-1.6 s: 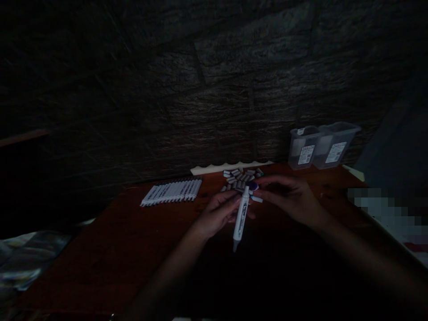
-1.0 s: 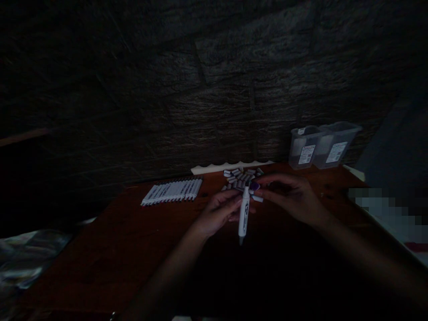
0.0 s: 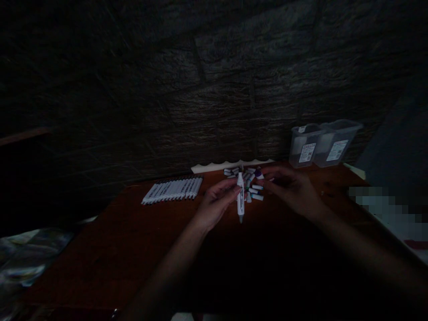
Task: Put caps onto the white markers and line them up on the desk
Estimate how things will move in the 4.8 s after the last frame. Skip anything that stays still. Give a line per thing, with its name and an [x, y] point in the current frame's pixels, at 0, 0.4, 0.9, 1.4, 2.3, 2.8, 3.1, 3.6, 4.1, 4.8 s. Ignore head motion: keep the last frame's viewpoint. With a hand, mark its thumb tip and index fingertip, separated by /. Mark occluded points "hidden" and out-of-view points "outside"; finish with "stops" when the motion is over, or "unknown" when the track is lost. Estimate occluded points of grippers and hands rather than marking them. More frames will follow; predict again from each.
white marker: [241, 196] [242, 204] [245, 210] [244, 212] [245, 211] [231, 195] [225, 187] [219, 185] stops
white marker cap with purple end: [259, 174] [256, 179] [255, 181] [255, 184] [255, 182] [253, 185] [245, 200] [241, 210] [238, 214] [236, 218]
left hand: [240, 190]/[241, 182] [244, 197]/[243, 187] [246, 201]/[243, 191] [245, 204]/[243, 194] [247, 207]/[243, 195] [228, 183]/[226, 176] [218, 175]/[216, 174] [213, 172]/[212, 170] [214, 173]/[215, 164] [215, 174]/[216, 168]
right hand: [260, 184]/[258, 174] [258, 189]/[256, 178] [259, 190]/[255, 180] [258, 193]/[255, 183] [258, 192]/[255, 183] [256, 195]/[253, 185] [249, 208]/[245, 199] [246, 218]/[239, 208] [245, 222]/[237, 211] [245, 223]/[233, 214]

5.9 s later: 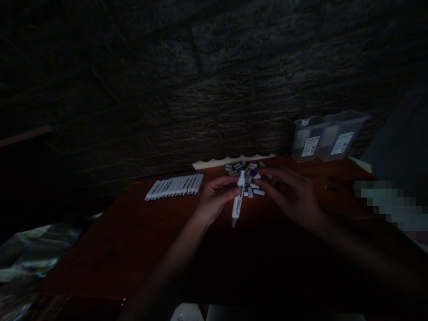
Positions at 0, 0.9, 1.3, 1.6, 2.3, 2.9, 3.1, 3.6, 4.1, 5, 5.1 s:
left hand: [241, 190]/[238, 180] [245, 196]/[243, 185] [245, 194]/[243, 185] [245, 195]/[244, 186] [243, 195]/[246, 188] [246, 196]/[244, 186] [248, 197]/[244, 186] [250, 198]/[244, 189] [250, 198]/[244, 189] [247, 193]/[244, 184] [247, 192]/[244, 184]

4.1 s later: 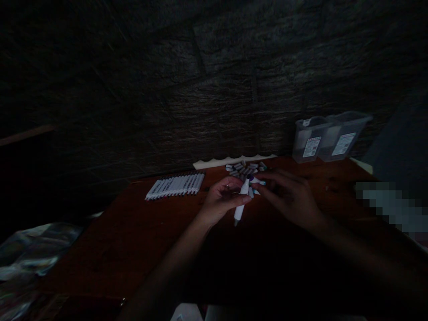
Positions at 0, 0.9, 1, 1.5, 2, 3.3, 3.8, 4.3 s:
left hand: [251, 199]/[244, 190] [248, 194]/[244, 185] [248, 193]/[244, 185] [244, 187]/[244, 181] stops

